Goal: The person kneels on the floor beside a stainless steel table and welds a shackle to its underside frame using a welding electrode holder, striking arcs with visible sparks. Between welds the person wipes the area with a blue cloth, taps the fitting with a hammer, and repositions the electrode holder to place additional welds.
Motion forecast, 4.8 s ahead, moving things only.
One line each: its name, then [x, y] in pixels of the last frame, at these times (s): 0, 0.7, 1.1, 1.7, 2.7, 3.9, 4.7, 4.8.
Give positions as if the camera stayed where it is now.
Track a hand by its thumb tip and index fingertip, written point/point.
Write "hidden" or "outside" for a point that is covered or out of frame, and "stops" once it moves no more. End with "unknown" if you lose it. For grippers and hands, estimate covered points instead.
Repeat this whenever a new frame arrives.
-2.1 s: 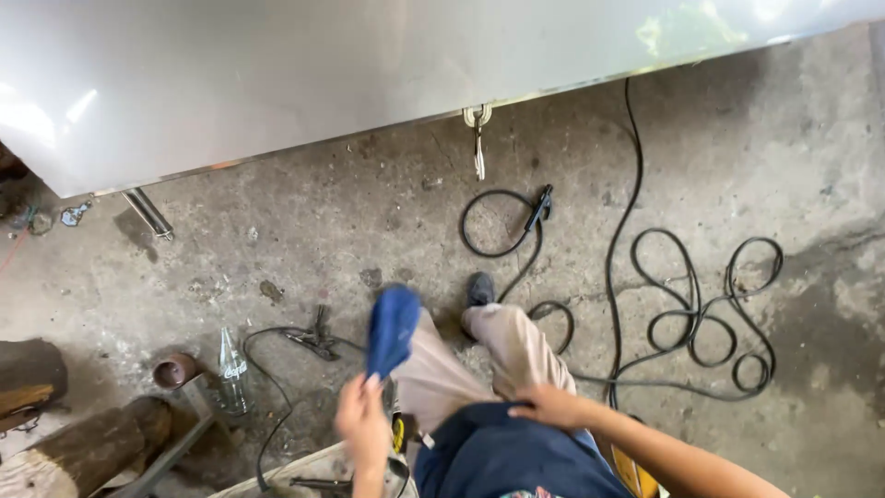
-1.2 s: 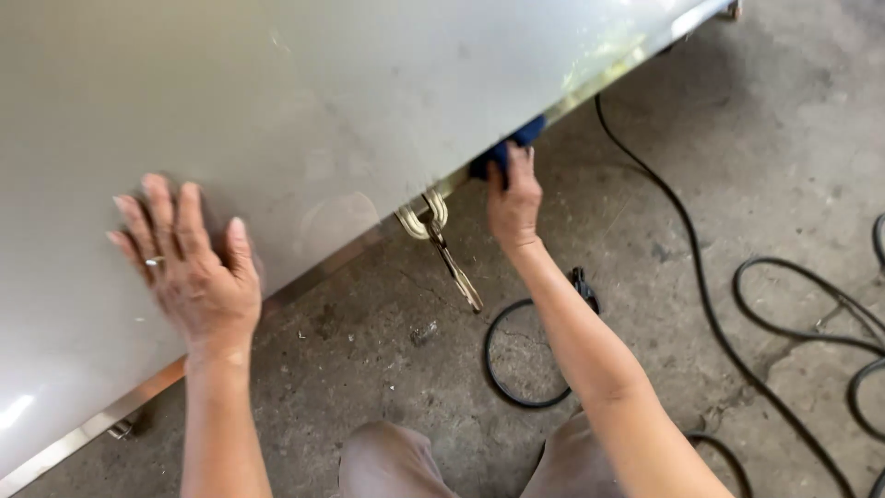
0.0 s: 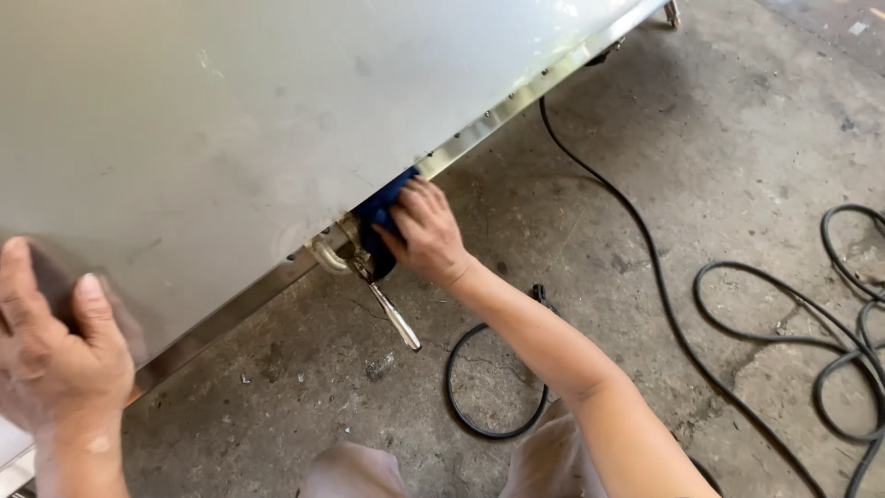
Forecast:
blue cloth: [386, 214] [402, 204] [393, 207] [393, 321] [265, 352] [349, 378] [419, 367] [418, 368]
left hand: [94, 284]/[17, 251] [116, 273]/[34, 235] [145, 398]/[138, 402] [108, 405]/[101, 397] [121, 402]/[102, 403] [208, 396]/[241, 367] [416, 328]/[407, 332] [415, 329]/[409, 335]
right hand: [403, 199]/[409, 192] [398, 180]/[418, 172] [382, 203]/[395, 189] [392, 300]/[394, 289] [231, 310]/[256, 282] [337, 364]/[335, 339] [406, 326]/[395, 312] [419, 286]/[413, 275]

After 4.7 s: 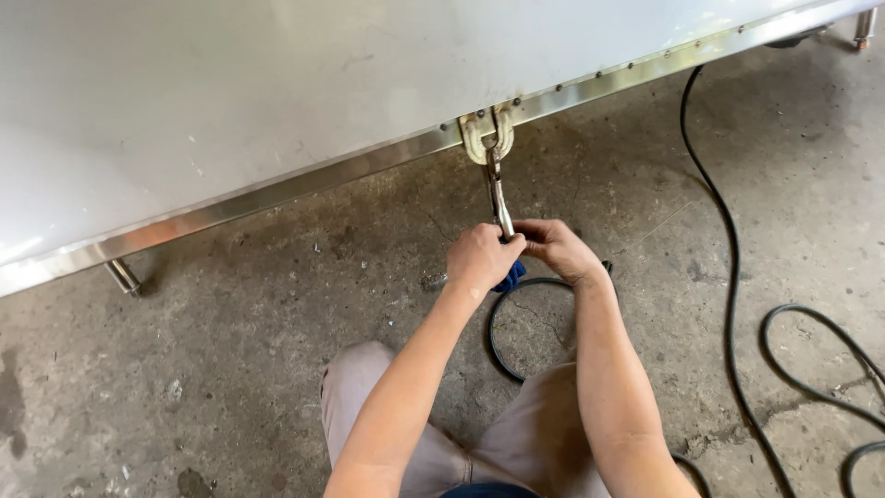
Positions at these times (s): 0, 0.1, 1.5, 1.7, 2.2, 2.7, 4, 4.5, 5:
blue cloth: [510, 277] [509, 277] [494, 276] [494, 277] [453, 293] [420, 304] [431, 292] stops
metal locking clamp pliers: [494, 172] [496, 172] [470, 167] [468, 166] [449, 183] [386, 209] [386, 195] [389, 196] [377, 197]
left hand: [524, 240]/[508, 244] [523, 240]/[508, 248] [493, 221]/[496, 248] [495, 220]/[500, 247] [463, 258]/[455, 282] [407, 268]/[416, 287] [429, 271]/[431, 273] stops
right hand: [512, 237]/[503, 223] [546, 201]/[538, 193] [467, 208]/[464, 192] [466, 209]/[462, 191] [450, 221]/[440, 205] [390, 236]/[381, 224] [396, 232]/[391, 218] [401, 223]/[402, 225] [391, 222]/[389, 227]

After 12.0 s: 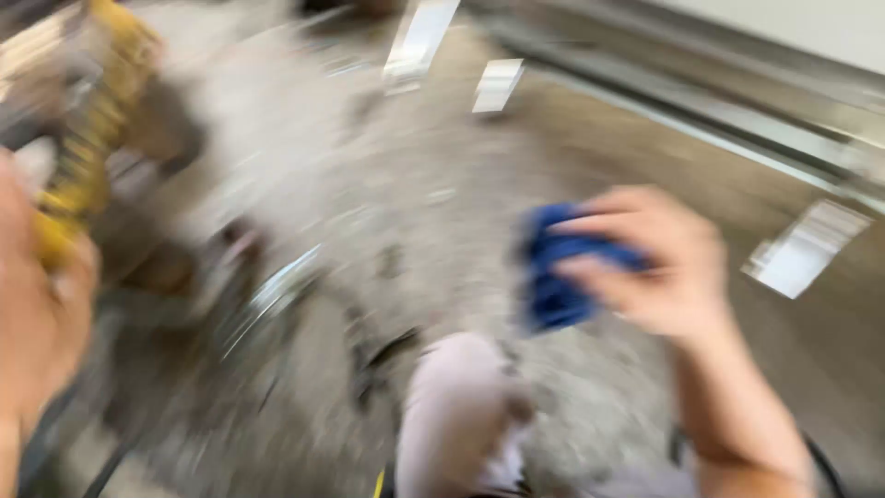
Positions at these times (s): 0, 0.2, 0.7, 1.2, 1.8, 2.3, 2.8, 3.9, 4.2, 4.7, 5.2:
blue cloth: [570, 266] [582, 307] outside outside [837, 182] stops
metal locking clamp pliers: hidden [843, 165] [843, 165] [843, 165] [854, 159] [853, 156] [854, 157] [857, 154] [859, 158] [872, 155] [870, 155]
yellow-handled hammer: hidden [565, 210] outside outside outside outside outside outside outside outside outside
right hand: [578, 263]/[588, 230] [576, 312]/[594, 269] outside outside outside outside outside outside outside outside outside

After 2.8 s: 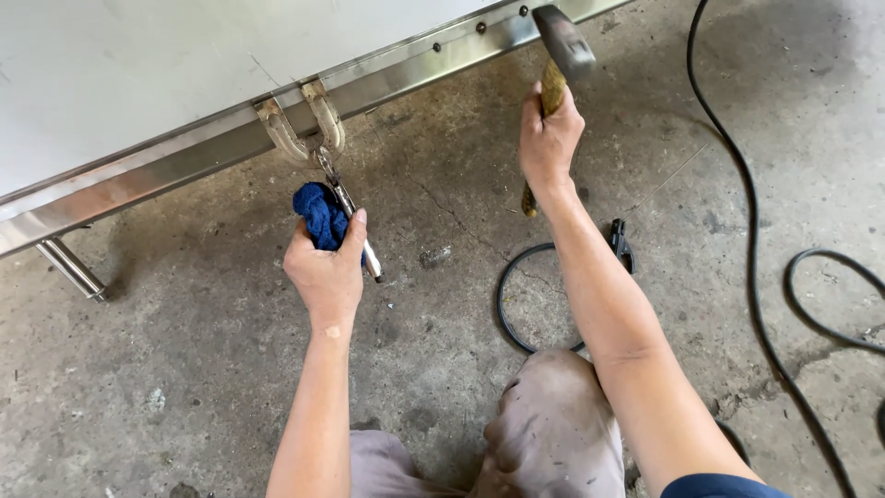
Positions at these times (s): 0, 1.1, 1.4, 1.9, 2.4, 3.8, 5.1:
blue cloth: [319, 214] [318, 215] [319, 215] [318, 212] [318, 213] [481, 112] [664, 30]
metal locking clamp pliers: [329, 172] [326, 171] [330, 173] [330, 169] [329, 170] [331, 226] [331, 226]
yellow-handled hammer: [549, 105] [575, 93] [540, 110] [482, 117] [496, 112] [440, 361] [440, 361]
left hand: [359, 214]/[340, 226] [356, 214]/[339, 228] [357, 214]/[340, 226] [356, 214]/[336, 226] [358, 212]/[341, 222] [468, 207]/[453, 132] [282, 74]/outside
right hand: [538, 85]/[535, 96] [564, 64]/[559, 86] [523, 99]/[521, 110] [467, 117]/[468, 116] [483, 99]/[484, 110] [505, 117]/[495, 107] [652, 28]/[648, 32]

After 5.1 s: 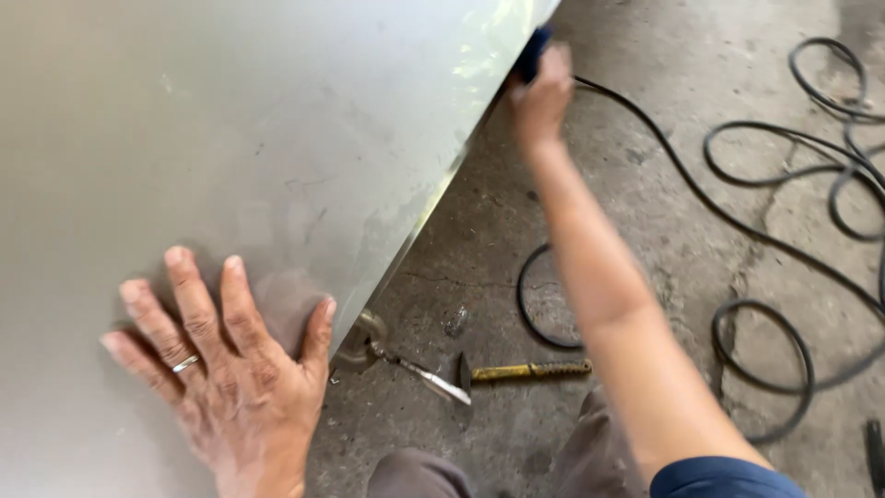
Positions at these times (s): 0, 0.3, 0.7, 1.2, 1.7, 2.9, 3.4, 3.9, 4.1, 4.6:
blue cloth: [531, 55] [495, 146] [417, 342] [278, 429] [281, 425] outside [553, 497] [555, 450] [565, 453] [559, 485]
black welding electrode holder: [602, 227] [602, 227] [602, 227] [602, 244] [622, 250] [615, 365] [623, 383] [652, 370] stops
left hand: [325, 314]/[223, 263] [333, 298]/[232, 236] [466, 393]/[381, 324] [297, 397]/[254, 407] [291, 394]/[259, 407] outside [580, 486]/[560, 477] [574, 419]/[562, 441] [588, 425]/[572, 446] [581, 461]/[578, 463]
right hand: [520, 58]/[520, 63] [532, 52]/[545, 33] [439, 360]/[442, 329] [600, 255]/[616, 251] [606, 268]/[623, 260] [607, 389]/[626, 373] [637, 420]/[660, 400] outside outside outside

